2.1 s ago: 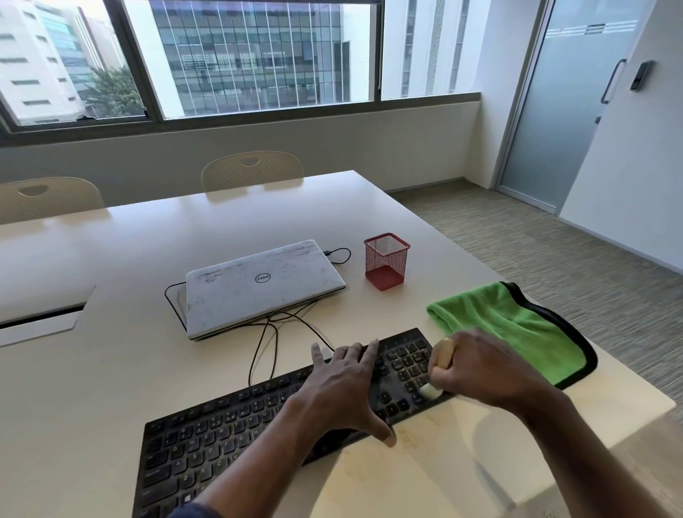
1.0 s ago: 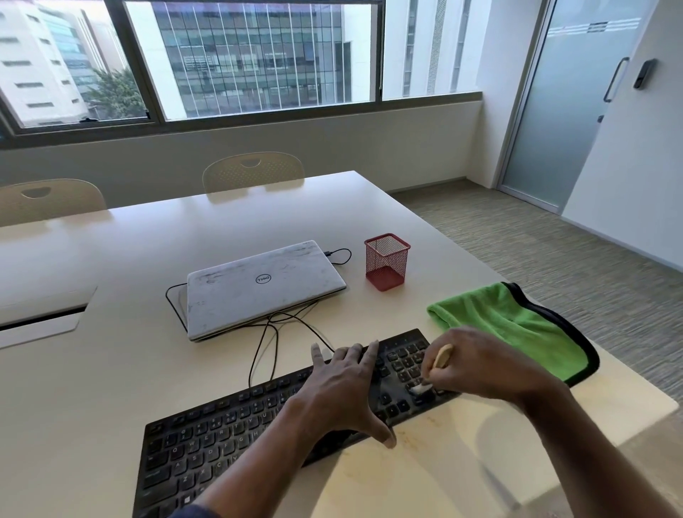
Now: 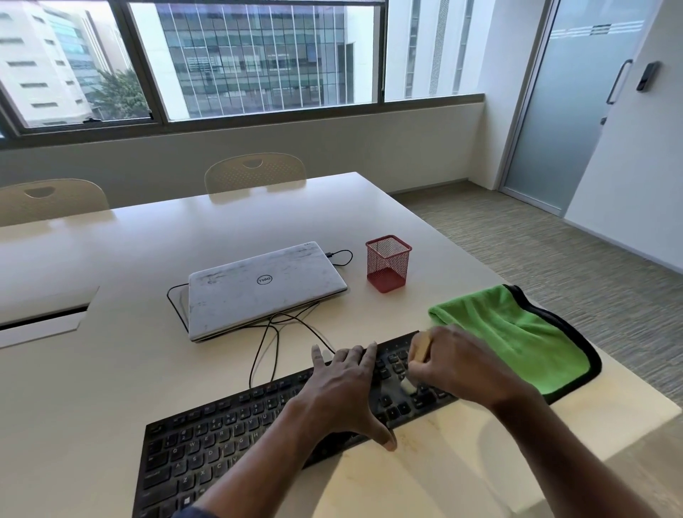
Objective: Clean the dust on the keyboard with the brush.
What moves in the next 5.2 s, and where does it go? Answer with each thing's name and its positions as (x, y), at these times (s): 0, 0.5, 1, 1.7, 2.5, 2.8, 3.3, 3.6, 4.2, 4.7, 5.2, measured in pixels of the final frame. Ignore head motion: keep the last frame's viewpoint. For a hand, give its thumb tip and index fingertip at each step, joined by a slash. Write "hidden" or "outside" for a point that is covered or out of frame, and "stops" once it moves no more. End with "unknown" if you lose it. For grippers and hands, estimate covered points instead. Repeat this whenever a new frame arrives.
small wooden-handled brush: (417, 361) (415, 358) (422, 355) (403, 352) (417, 347) (415, 346) (414, 348) (414, 337) (410, 341) (397, 333) (408, 321)
right hand: (408, 364)/(417, 370) (405, 366)/(409, 372) (414, 356)/(420, 366) (395, 352)/(403, 361) (409, 354)/(406, 359) (406, 353)/(407, 360) (403, 349)/(404, 356) (405, 333)/(413, 342) (402, 345)/(400, 350) (386, 335)/(387, 340) (399, 317)/(406, 322)

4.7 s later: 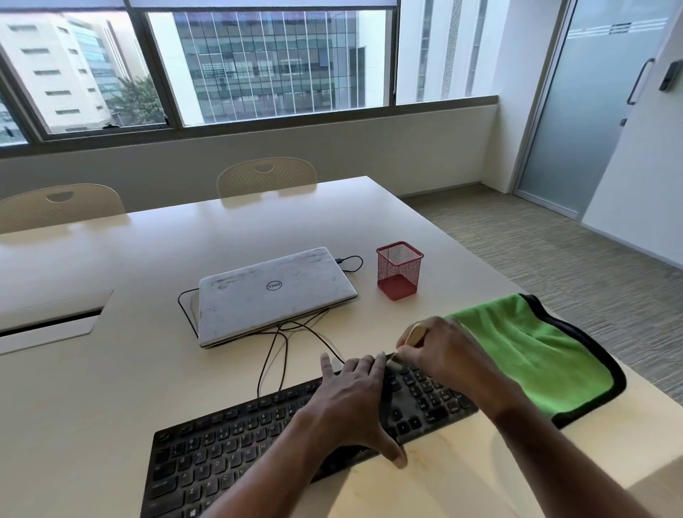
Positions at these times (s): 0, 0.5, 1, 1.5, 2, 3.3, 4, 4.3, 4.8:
small wooden-handled brush: (408, 344) (419, 332) (419, 346) (428, 354) (434, 375) (428, 343) (435, 343) (435, 352) (435, 346)
left hand: (405, 457)/(381, 345) (404, 455)/(380, 344) (406, 456)/(380, 344) (404, 455)/(380, 344) (404, 457)/(381, 344) (428, 437)/(392, 339) stops
right hand: (397, 346)/(398, 351) (411, 328)/(417, 333) (410, 346)/(421, 355) (421, 357)/(434, 370) (426, 386)/(432, 391) (418, 345)/(422, 348) (423, 336)/(437, 346) (423, 347)/(441, 357) (428, 346)/(436, 358)

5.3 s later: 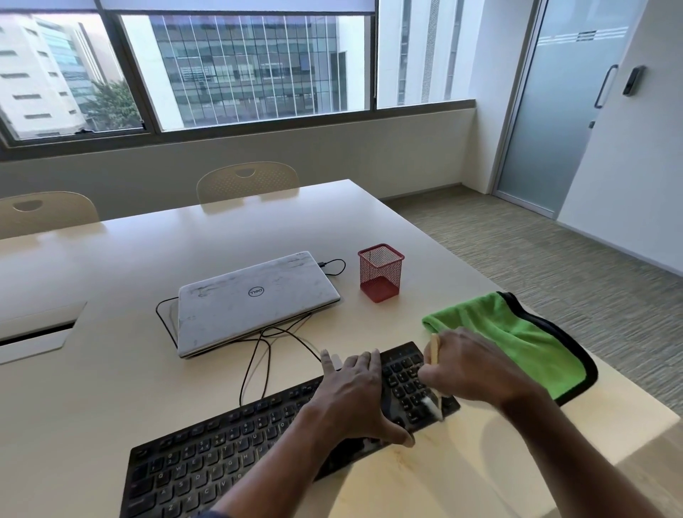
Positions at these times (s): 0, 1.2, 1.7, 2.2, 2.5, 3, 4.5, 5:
small wooden-handled brush: (434, 375) (423, 341) (428, 347) (419, 353) (422, 352) (427, 353) (426, 337) (430, 348)
right hand: (422, 368)/(438, 382) (410, 347)/(412, 351) (418, 353)/(419, 355) (411, 357)/(412, 363) (414, 357)/(415, 363) (418, 363)/(423, 367) (418, 339)/(427, 347) (421, 348)/(436, 358)

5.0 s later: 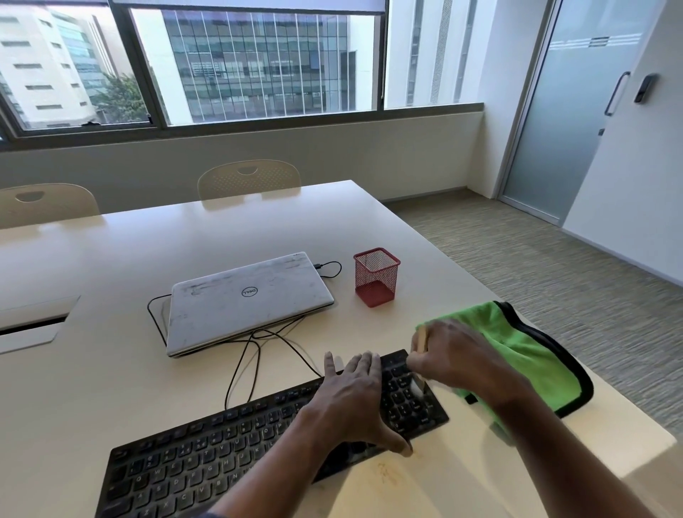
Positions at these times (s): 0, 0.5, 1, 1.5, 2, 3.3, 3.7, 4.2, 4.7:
small wooden-handled brush: (419, 359) (433, 379) (423, 346) (426, 356) (429, 371) (459, 400) (446, 388) (385, 418) (353, 344)
left hand: (408, 447)/(375, 345) (408, 447)/(375, 345) (408, 447)/(375, 345) (408, 445)/(376, 345) (408, 446)/(376, 345) (409, 447)/(371, 346) (399, 454)/(365, 349) (372, 460)/(341, 359) (342, 350)/(347, 357)
right hand: (411, 358)/(425, 369) (425, 383)/(438, 393) (410, 348)/(412, 353) (419, 359)/(426, 361) (419, 376)/(423, 381) (453, 402)/(465, 406) (440, 390)/(454, 409) (380, 422)/(388, 427) (357, 355)/(338, 335)

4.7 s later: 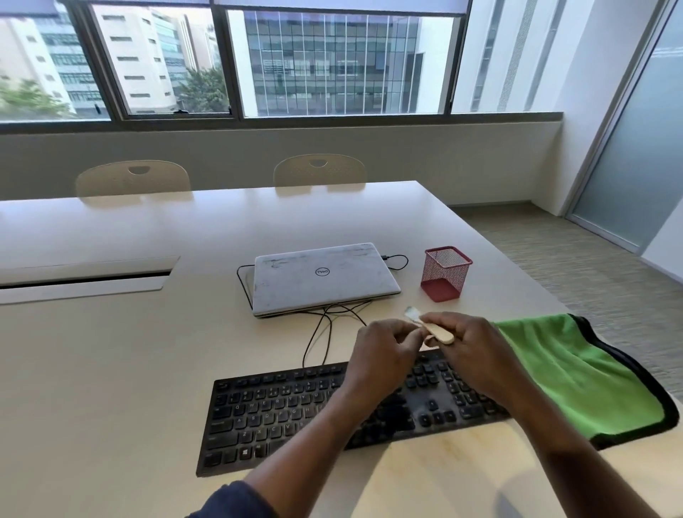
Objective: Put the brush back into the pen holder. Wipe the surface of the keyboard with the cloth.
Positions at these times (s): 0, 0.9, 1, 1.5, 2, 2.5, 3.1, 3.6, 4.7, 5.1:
small wooden-handled brush: (430, 327) (429, 313) (428, 313) (431, 323) stops
green cloth with black trim: (582, 376) (582, 376) (582, 376) (582, 376) (586, 379) (580, 371) (402, 396) (363, 406) (303, 430) (373, 424)
left hand: (423, 329)/(425, 337) (427, 313)/(433, 317) (429, 314)/(432, 319) (431, 320)/(427, 329) (502, 330)/(483, 330) (546, 301)/(546, 306) (282, 416)/(264, 358) (239, 477)/(230, 360) (236, 471)/(212, 353) (238, 471)/(223, 356)
right hand: (434, 337)/(417, 316) (443, 312)/(438, 317) (442, 313)/(438, 318) (450, 313)/(449, 314) (496, 346)/(503, 339) (534, 337)/(557, 305) (331, 351)/(335, 328) (281, 398)/(287, 359) (203, 424)/(212, 392) (282, 410)/(290, 383)

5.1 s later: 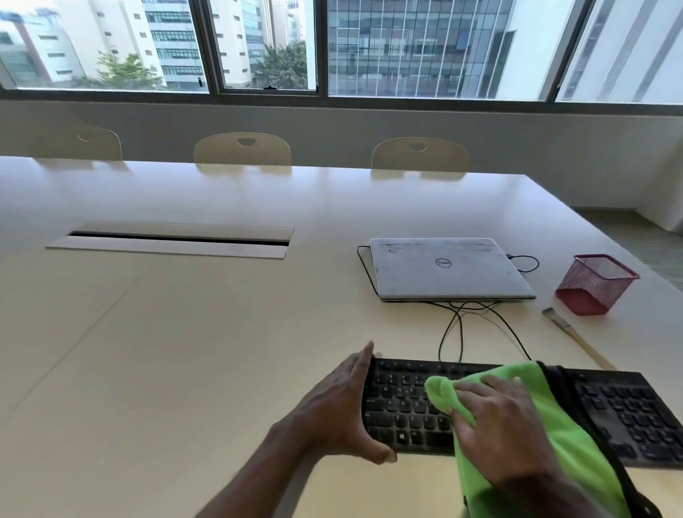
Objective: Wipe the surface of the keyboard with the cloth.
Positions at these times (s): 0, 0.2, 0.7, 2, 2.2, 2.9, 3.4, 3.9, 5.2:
green cloth with black trim: (534, 438) (457, 435) (546, 447) (535, 455) (607, 459) (590, 436) (499, 427) (454, 443) (584, 478)
right hand: (439, 403)/(438, 376) (364, 410)/(364, 393) (465, 399)/(459, 370) (468, 436)/(461, 411) (535, 393)/(543, 378) (514, 371)/(524, 354) (430, 373)/(426, 347) (377, 434)/(376, 413) (492, 421)/(492, 389)

